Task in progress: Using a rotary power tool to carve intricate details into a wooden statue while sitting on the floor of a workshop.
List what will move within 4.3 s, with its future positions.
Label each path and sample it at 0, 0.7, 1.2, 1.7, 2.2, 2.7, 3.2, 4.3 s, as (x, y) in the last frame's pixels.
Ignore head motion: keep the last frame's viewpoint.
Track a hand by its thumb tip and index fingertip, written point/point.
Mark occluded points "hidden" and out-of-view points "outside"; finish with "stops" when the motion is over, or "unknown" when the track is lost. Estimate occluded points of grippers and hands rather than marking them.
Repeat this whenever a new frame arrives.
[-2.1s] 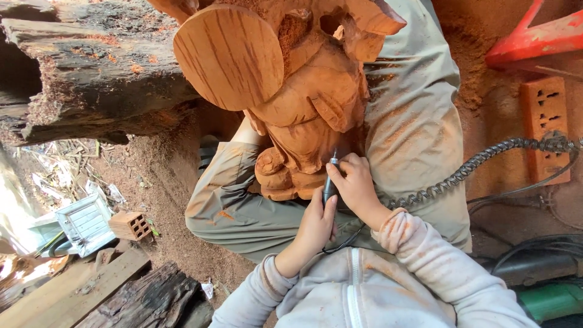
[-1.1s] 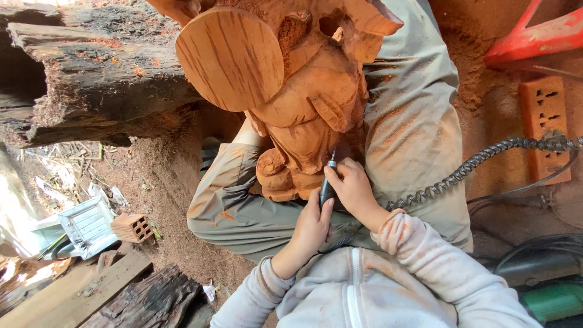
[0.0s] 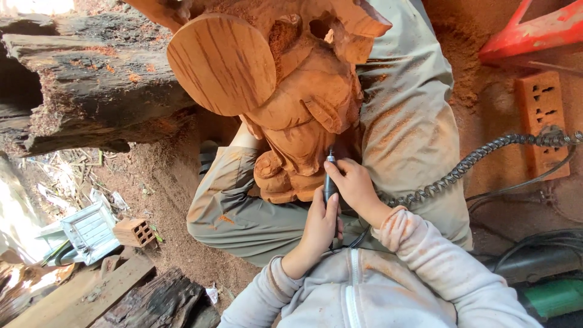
black rotary carving handpiece: (329, 180) (335, 179) (332, 182) (330, 195) (333, 195) (331, 197) (360, 191) (367, 187)
thin pointed metal carving bit: (331, 150) (336, 150) (334, 153) (333, 166) (334, 165) (333, 168) (341, 161) (352, 159)
left hand: (332, 194)/(334, 189) (338, 192)/(342, 186) (336, 194)/(339, 190) (333, 209)/(338, 205) (337, 207)/(344, 199) (335, 210)/(341, 202) (376, 215)/(379, 202) (378, 205)/(379, 194)
right hand: (323, 163)/(337, 181) (329, 160)/(340, 178) (328, 163)/(341, 182) (322, 182)/(343, 194) (323, 181)/(343, 192) (322, 183)/(343, 196) (340, 178)/(353, 181) (343, 176)/(366, 186)

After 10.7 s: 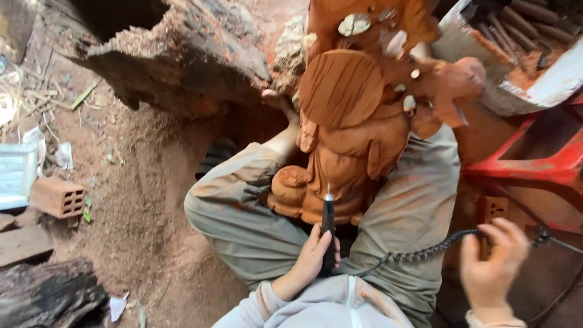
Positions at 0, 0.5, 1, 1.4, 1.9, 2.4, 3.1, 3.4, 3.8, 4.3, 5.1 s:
black rotary carving handpiece: (328, 230) (313, 232) (302, 214) (321, 229) (385, 277) (392, 223) (393, 231) (392, 224) (392, 223) (382, 226) (375, 238)
thin pointed metal carving bit: (329, 189) (302, 196) (303, 180) (331, 186) (372, 195) (423, 207) outside hidden hidden hidden hidden
round-tipped metal carving bit: hidden hidden hidden hidden hidden hidden hidden hidden hidden outside (408, 222)
left hand: (328, 234)/(331, 232) (315, 238)/(319, 234) (304, 223)/(307, 216) (323, 253)/(322, 232) (372, 288)/(389, 255) (389, 235)/(383, 232) (387, 249)/(383, 249) (386, 243)/(381, 243) (385, 243)/(383, 242) (383, 247)/(378, 243) (378, 256)/(368, 257)

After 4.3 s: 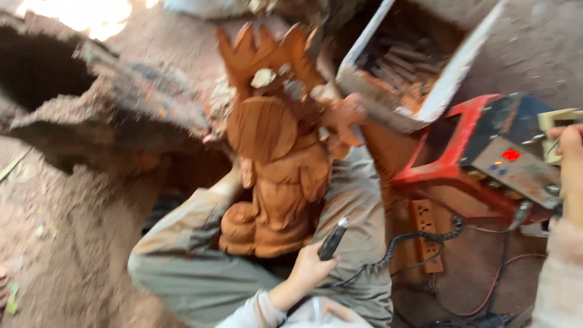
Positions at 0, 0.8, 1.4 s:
black rotary carving handpiece: (332, 241) (326, 252) (321, 253)
round-tipped metal carving bit: (552, 147) (344, 227) (338, 225)
left hand: (335, 260)/(332, 258) (331, 269)/(324, 272) (324, 271)/(319, 272)
right hand: (570, 134)/(560, 136) (356, 221)/(353, 211) (340, 230)/(333, 210)

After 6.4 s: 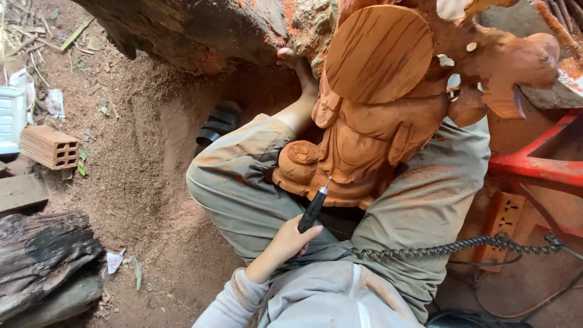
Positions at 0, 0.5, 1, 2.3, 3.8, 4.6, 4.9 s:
black rotary carving handpiece: (312, 210) (315, 211) (319, 212) (338, 236) (327, 212) (332, 215) (326, 214)
round-tipped metal carving bit: (328, 182) (333, 185) (338, 186) (357, 209) (343, 185) (348, 186) (341, 185)
left hand: (319, 227)/(312, 233) (314, 221)/(311, 233) (312, 222)/(316, 217) (338, 275)/(327, 273) (322, 230)/(323, 233) (328, 231)/(330, 204) (325, 231)/(324, 204)

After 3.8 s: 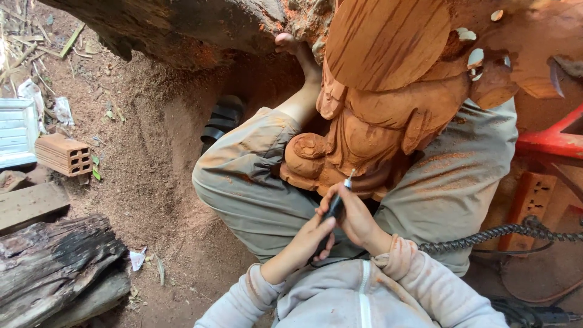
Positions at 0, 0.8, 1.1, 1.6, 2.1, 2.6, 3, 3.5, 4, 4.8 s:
left hand: (330, 222)/(333, 224) (337, 223)/(338, 195) (333, 223)/(332, 194) (329, 222)/(327, 196) (325, 215)/(325, 191) (327, 221)/(328, 197) (325, 215)/(325, 191) (328, 217)/(332, 192) (335, 219)/(340, 193) (329, 222)/(330, 197)
right hand: (342, 185)/(331, 197) (353, 184)/(333, 196) (346, 186)/(337, 201) (341, 185)/(339, 203) (338, 179)/(332, 199) (341, 186)/(336, 206) (339, 179)/(334, 199) (345, 182)/(338, 200) (354, 183)/(346, 203) (343, 184)/(340, 207)

